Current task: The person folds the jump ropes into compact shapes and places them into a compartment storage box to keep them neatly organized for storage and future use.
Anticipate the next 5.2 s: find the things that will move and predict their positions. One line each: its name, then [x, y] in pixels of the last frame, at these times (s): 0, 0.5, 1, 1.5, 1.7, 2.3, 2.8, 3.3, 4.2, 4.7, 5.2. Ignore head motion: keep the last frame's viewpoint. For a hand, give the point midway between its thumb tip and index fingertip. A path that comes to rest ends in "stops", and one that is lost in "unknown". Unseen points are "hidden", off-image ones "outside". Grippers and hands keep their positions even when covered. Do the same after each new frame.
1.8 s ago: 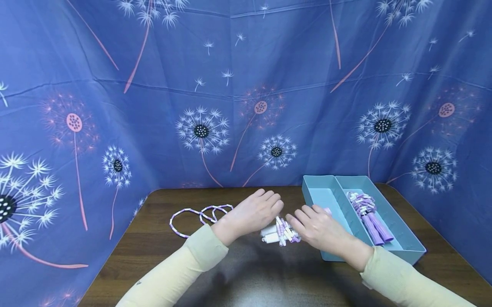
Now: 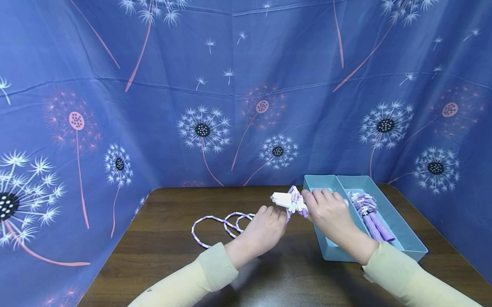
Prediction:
purple and white beaded jump rope with white-tipped handles: [296, 202] [297, 201] [298, 201] [294, 215] [294, 219] [287, 230] [283, 236] [283, 229] [286, 206] [289, 199] [290, 200]
left hand: [289, 222] [291, 229] [291, 231] [288, 225] [285, 222] [280, 208] [277, 207] [283, 211] [284, 223] [285, 225] [286, 228]
right hand: [313, 199] [314, 198] [317, 198] [311, 209] [309, 214] [303, 221] [300, 226] [295, 222] [302, 206] [305, 202] [308, 202]

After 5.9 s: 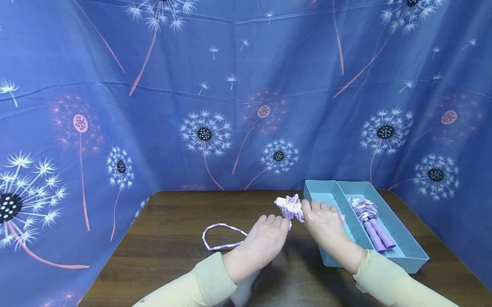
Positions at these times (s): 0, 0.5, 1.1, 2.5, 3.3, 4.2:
purple and white beaded jump rope with white-tipped handles: [292, 208] [292, 214] [287, 235] [287, 221] [294, 200] [296, 205]
left hand: [289, 230] [290, 225] [284, 220] [276, 211] [282, 221] [287, 234]
right hand: [315, 210] [312, 214] [304, 228] [304, 211] [310, 198] [315, 202]

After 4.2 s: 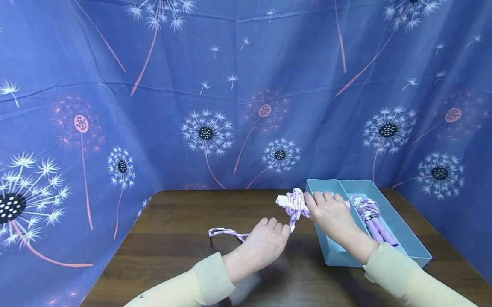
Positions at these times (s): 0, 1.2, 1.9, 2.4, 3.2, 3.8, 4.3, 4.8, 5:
purple and white beaded jump rope with white-tipped handles: [297, 204] [294, 228] [290, 235] [286, 244] [286, 218] [289, 206] [293, 202] [295, 204] [295, 206]
left hand: [287, 233] [287, 222] [283, 219] [277, 212] [282, 218] [286, 227] [292, 228] stops
right hand: [316, 201] [309, 225] [306, 234] [298, 235] [301, 216] [302, 210] [309, 205] [313, 207] [314, 208]

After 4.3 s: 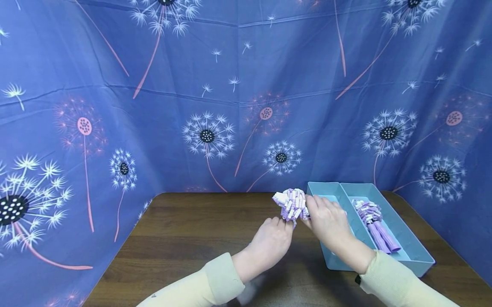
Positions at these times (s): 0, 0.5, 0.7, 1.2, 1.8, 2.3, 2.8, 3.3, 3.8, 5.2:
purple and white beaded jump rope with white-tipped handles: [294, 205] [296, 206] [297, 208] [296, 213] [293, 227] [287, 239] [286, 246] [287, 245] [288, 244] [298, 233]
left hand: [294, 231] [291, 231] [291, 233] [292, 231] [288, 240] [287, 230] [283, 230] [285, 212] [283, 211] [289, 218]
right hand: [310, 207] [315, 209] [315, 210] [315, 212] [308, 225] [306, 232] [303, 238] [307, 242] [304, 239] [311, 228]

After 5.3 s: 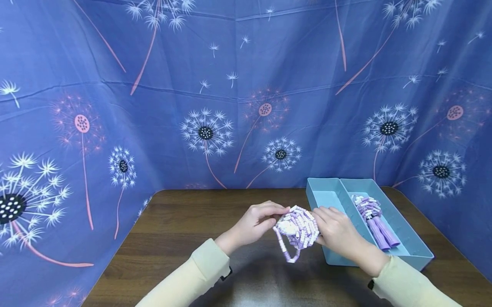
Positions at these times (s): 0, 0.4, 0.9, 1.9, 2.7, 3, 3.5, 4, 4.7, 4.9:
purple and white beaded jump rope with white-tipped handles: [299, 228] [302, 222] [299, 228] [301, 211] [299, 201] stops
left hand: [288, 217] [294, 221] [283, 199] [291, 226] [313, 241] [305, 231] [303, 217] [301, 211] stops
right hand: [313, 225] [316, 222] [313, 222] [315, 213] [316, 205] [319, 206] [317, 209] stops

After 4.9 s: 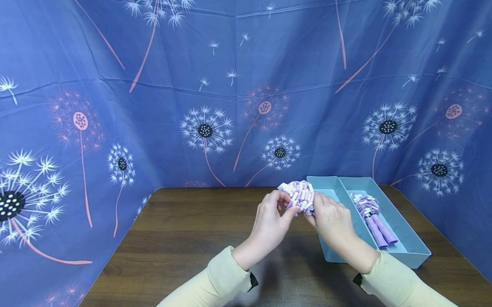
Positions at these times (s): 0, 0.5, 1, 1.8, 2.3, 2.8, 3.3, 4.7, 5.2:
purple and white beaded jump rope with white-tipped handles: [300, 197] [299, 195] [301, 195] [300, 196] [302, 198] [301, 202] [306, 200] [329, 188] [330, 197]
left hand: [300, 206] [297, 203] [301, 205] [303, 212] [302, 206] [298, 211] [300, 207] [324, 231] [330, 245]
right hand: [316, 208] [314, 206] [315, 207] [314, 211] [315, 212] [316, 216] [319, 213] [343, 202] [344, 211]

